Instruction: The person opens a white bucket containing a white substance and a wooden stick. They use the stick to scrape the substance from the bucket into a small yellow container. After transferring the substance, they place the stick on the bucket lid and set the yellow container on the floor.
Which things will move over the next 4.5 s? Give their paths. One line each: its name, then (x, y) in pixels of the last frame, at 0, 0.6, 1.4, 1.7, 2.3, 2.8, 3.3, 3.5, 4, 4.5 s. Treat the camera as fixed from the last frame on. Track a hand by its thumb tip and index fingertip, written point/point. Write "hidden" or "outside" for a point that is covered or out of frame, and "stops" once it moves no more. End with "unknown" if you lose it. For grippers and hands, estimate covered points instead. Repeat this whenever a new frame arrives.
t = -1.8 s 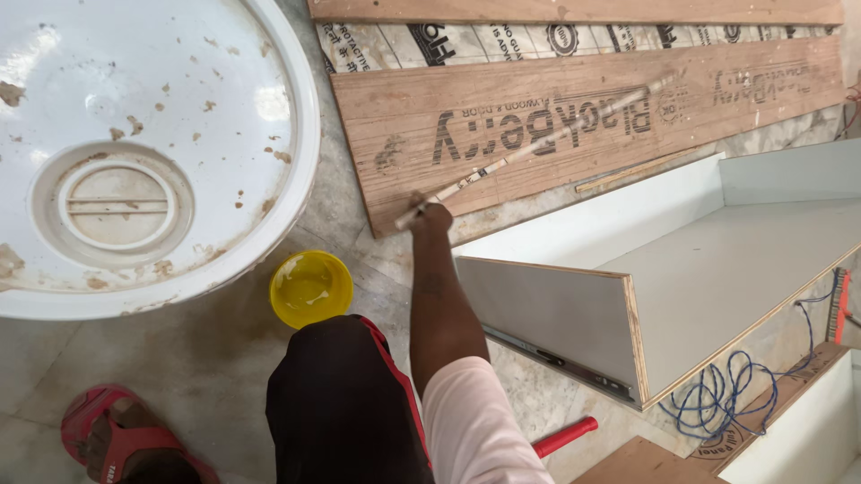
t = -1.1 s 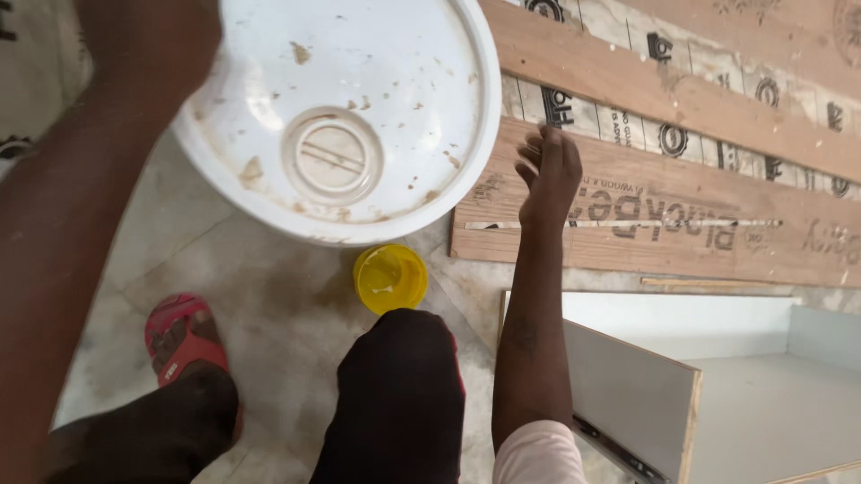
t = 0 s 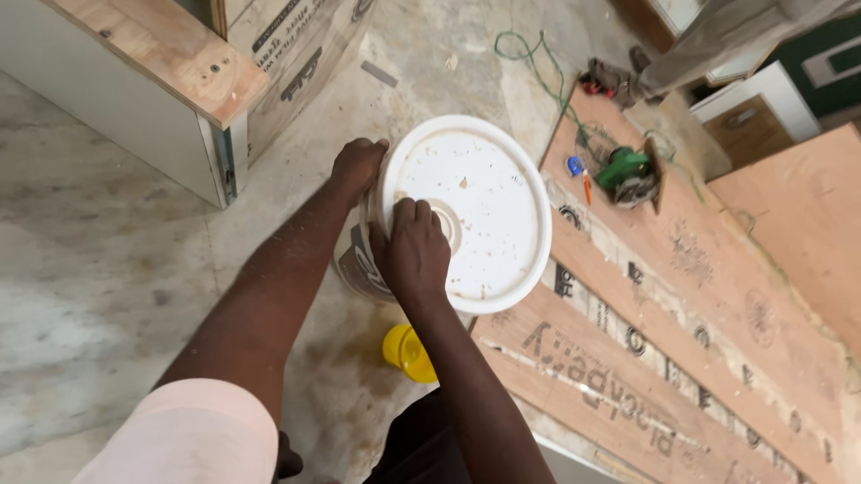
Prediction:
large white bucket: (417, 242) (416, 239) (406, 257) (404, 251) (285, 317) (268, 334) (260, 332) (265, 328) (283, 325) (284, 293)
white bucket lid: (465, 214) (454, 216) (459, 229) (450, 224) (283, 314) (255, 336) (255, 322) (252, 317) (229, 305) (160, 305)
left hand: (384, 140)/(380, 164) (377, 148)/(377, 167) (393, 151)/(381, 167) (379, 142)/(374, 159) (230, 183)/(228, 207) (236, 200)/(230, 203) (228, 206)/(227, 212) (228, 210)/(224, 212) (234, 207)/(230, 207) (244, 210)/(230, 210)
right hand: (370, 228)/(398, 219) (369, 233)/(396, 214) (421, 156)/(432, 150) (429, 142)/(442, 119) (282, 187)/(320, 175) (209, 174)/(239, 187) (194, 195)/(226, 199) (201, 193)/(229, 195) (189, 175)/(228, 180) (183, 163)/(233, 172)

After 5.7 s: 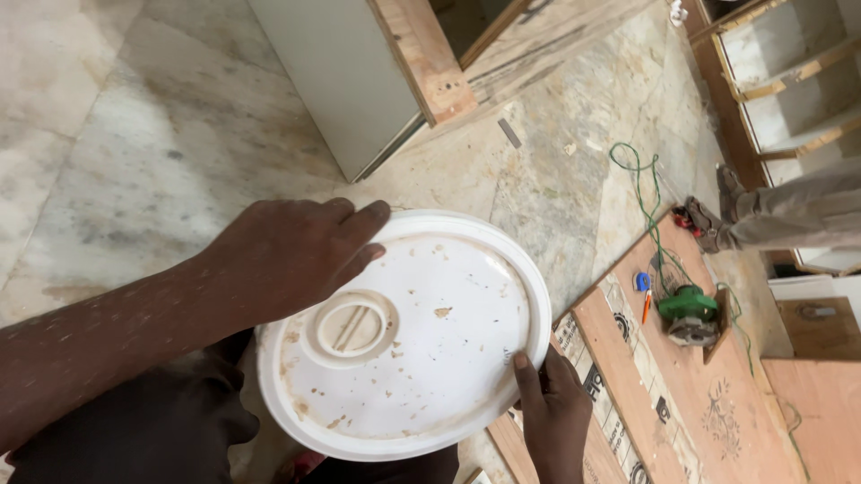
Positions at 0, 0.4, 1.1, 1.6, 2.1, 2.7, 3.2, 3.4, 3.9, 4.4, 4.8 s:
large white bucket: (397, 336) (397, 336) (397, 336) (365, 337) (444, 295) (462, 280) stops
white bucket lid: (404, 335) (428, 340) (199, 106) (229, 150) stops
small yellow container: (474, 401) (474, 401) (474, 401) (474, 401) (474, 401) (447, 402) (554, 396) (483, 246) (385, 175) (427, 200) (459, 208)
flat wooden stick: (349, 268) (349, 268) (349, 268) (349, 268) (349, 268) (349, 268) (349, 268) (349, 268) (349, 268) (478, 275) (480, 288)
left hand: (371, 257)/(376, 208) (385, 222)/(382, 188) (176, 185)/(175, 169) (310, 195)/(325, 219) (419, 199)/(411, 204) (341, 179)/(333, 176) (338, 289)/(387, 179) (388, 319)/(451, 135) (342, 251)/(351, 82) (374, 265)/(415, 133) (405, 259)/(465, 151)
right hand: (520, 357)/(525, 353) (563, 366)/(574, 349) (421, 182)/(429, 155) (523, 351)/(484, 341) (584, 324)/(522, 303) (464, 415)/(471, 404) (605, 390)/(592, 360) (518, 237)/(492, 211) (422, 222)/(454, 209) (484, 258)/(497, 244) (489, 295)/(490, 284)

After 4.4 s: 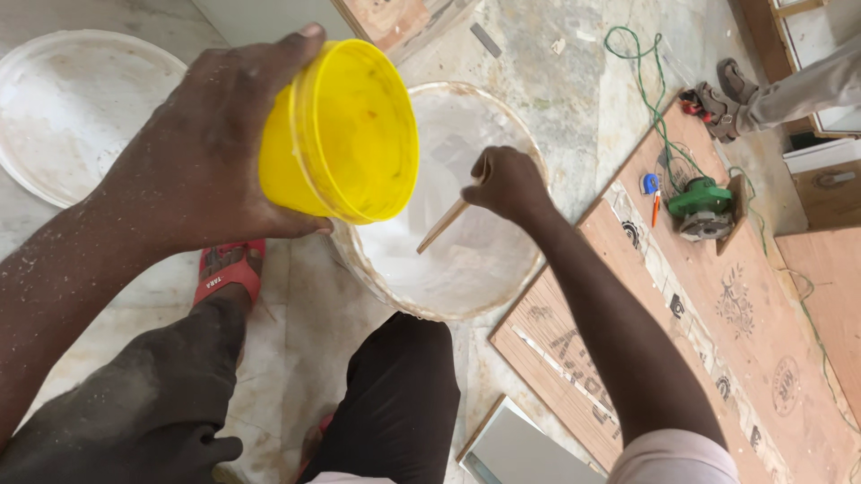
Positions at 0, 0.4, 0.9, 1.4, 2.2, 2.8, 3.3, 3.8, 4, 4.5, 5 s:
small yellow container: (339, 134) (380, 134) (390, 113) (385, 120) (566, 228) (572, 246) (590, 253) (575, 228) (576, 237) (597, 257) (586, 264)
flat wooden stick: (451, 215) (461, 229) (451, 215) (545, 241) (744, 317) (711, 347) (698, 304) (789, 334) (838, 327) (691, 290) (683, 319)
left hand: (318, 228)/(306, 46) (354, 214)/(380, 59) (369, 207)/(377, 56) (350, 180)/(380, 7) (478, 250)/(533, 115) (495, 267)/(535, 136) (510, 274)/(544, 137) (503, 259)/(534, 125) (503, 265)/(537, 129) (520, 284)/(553, 141) (511, 284)/(555, 148)
right hand: (465, 194)/(477, 176) (479, 234)/(479, 221) (469, 207)/(465, 205) (611, 240)/(602, 220) (788, 392)/(841, 341) (764, 352)/(777, 335) (793, 370)/(776, 321) outside (838, 415)/outside (680, 377)/(674, 347) (731, 409)/(726, 394)

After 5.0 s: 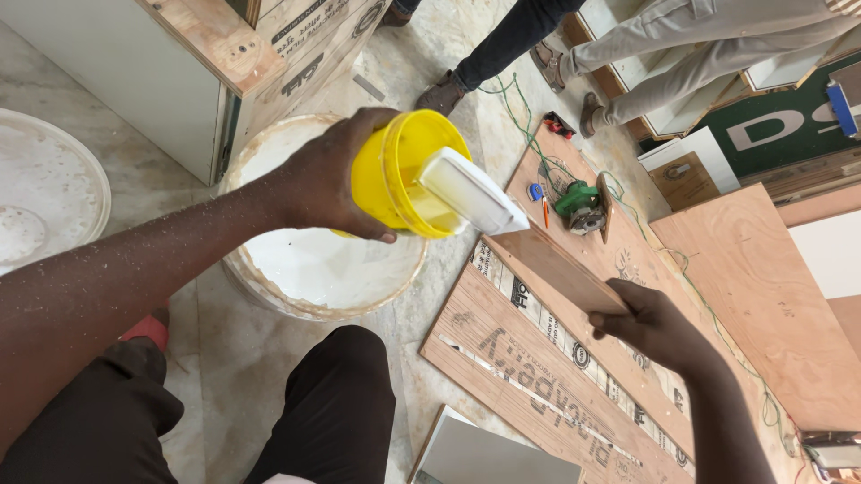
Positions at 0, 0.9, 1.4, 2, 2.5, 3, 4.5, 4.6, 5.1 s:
small yellow container: (408, 176) (408, 160) (425, 171) (421, 172) (417, 165) (428, 162) (408, 136) (407, 136) (418, 139)
flat wooden stick: (531, 245) (547, 248) (540, 199) (534, 221) (600, 248) (545, 196) (574, 223) (594, 234) (561, 205)
left hand: (388, 244)/(397, 116) (390, 232)/(392, 108) (408, 248)/(410, 120) (405, 242)/(407, 116) (400, 236)/(405, 111) (418, 234)/(413, 111) (393, 211)/(392, 79) (394, 210)/(391, 77) (401, 219)/(401, 84)
right hand: (594, 320)/(590, 311) (577, 325)/(582, 307) (524, 298)/(566, 285) (559, 292)/(610, 278) (641, 315)/(697, 296) (533, 278)/(583, 281) (667, 288)/(656, 260) (682, 295)/(669, 266) (581, 301)/(574, 280)

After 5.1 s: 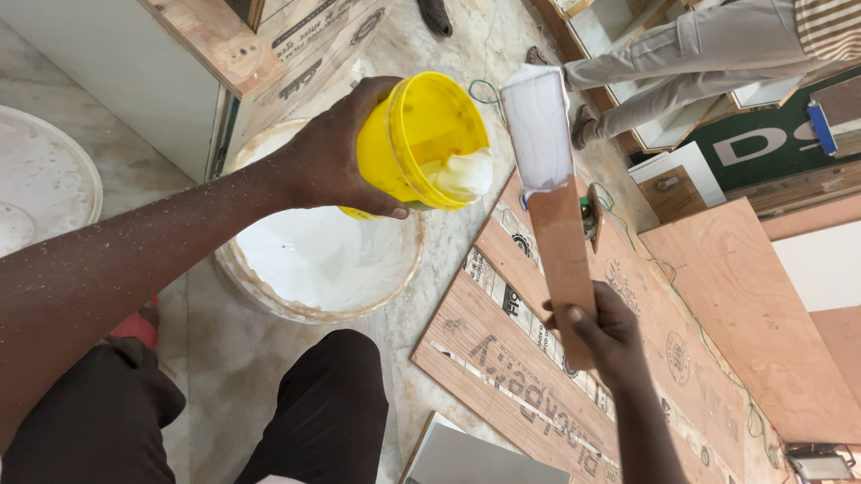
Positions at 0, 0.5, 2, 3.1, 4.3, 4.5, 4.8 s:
small yellow container: (420, 144) (409, 150) (426, 157) (414, 128) (361, 86) (349, 74) (349, 53)
flat wooden stick: (556, 215) (539, 240) (639, 231) (631, 227) (368, 251) (434, 256) (455, 291)
left hand: (399, 222)/(406, 90) (392, 220)/(400, 91) (397, 217)/(422, 93) (387, 195)/(398, 58) (343, 163)/(329, 15) (337, 147)/(313, 8) (335, 132)/outside
right hand: (572, 310)/(566, 289) (584, 314)/(577, 297) (756, 274)/(751, 244) (734, 253)/(732, 226) (418, 242)/(426, 240) (499, 283)/(507, 276) (477, 339)/(466, 326)

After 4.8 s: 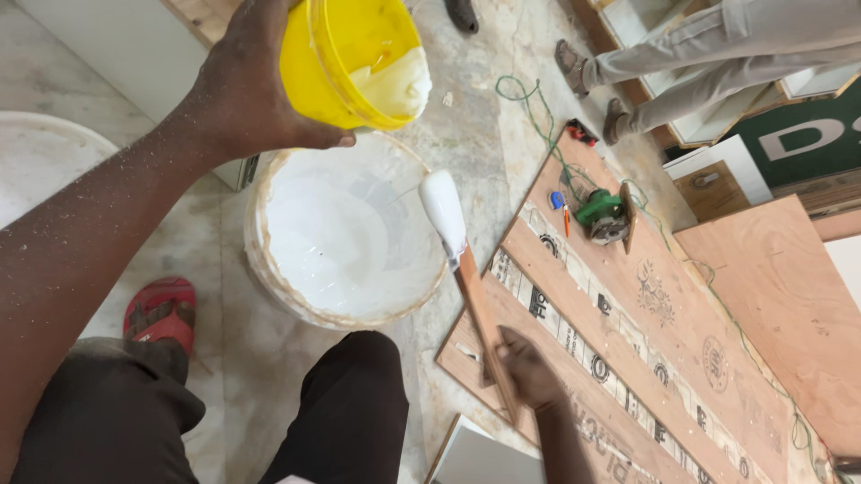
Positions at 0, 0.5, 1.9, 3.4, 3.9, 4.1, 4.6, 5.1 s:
small yellow container: (354, 60) (341, 56) (384, 145) (405, 146) (408, 142) (402, 128) (373, 136) (362, 142)
flat wooden stick: (474, 296) (447, 277) (504, 221) (552, 221) (623, 215) (554, 197) (500, 226) (515, 252)
left hand: (344, 141)/outside (331, 143)/outside (375, 211)/(372, 88) (396, 217)/(389, 84) (392, 218)/(380, 75) (392, 212)/(374, 63) (356, 214)/(358, 77) (340, 215)/(353, 88)
right hand: (497, 346)/(485, 332) (463, 352)/(482, 316) (545, 304)/(556, 255) (585, 298)/(622, 263) (660, 298)/(709, 259) (591, 272)/(638, 260) (550, 284)/(562, 249) (583, 324)/(573, 281)

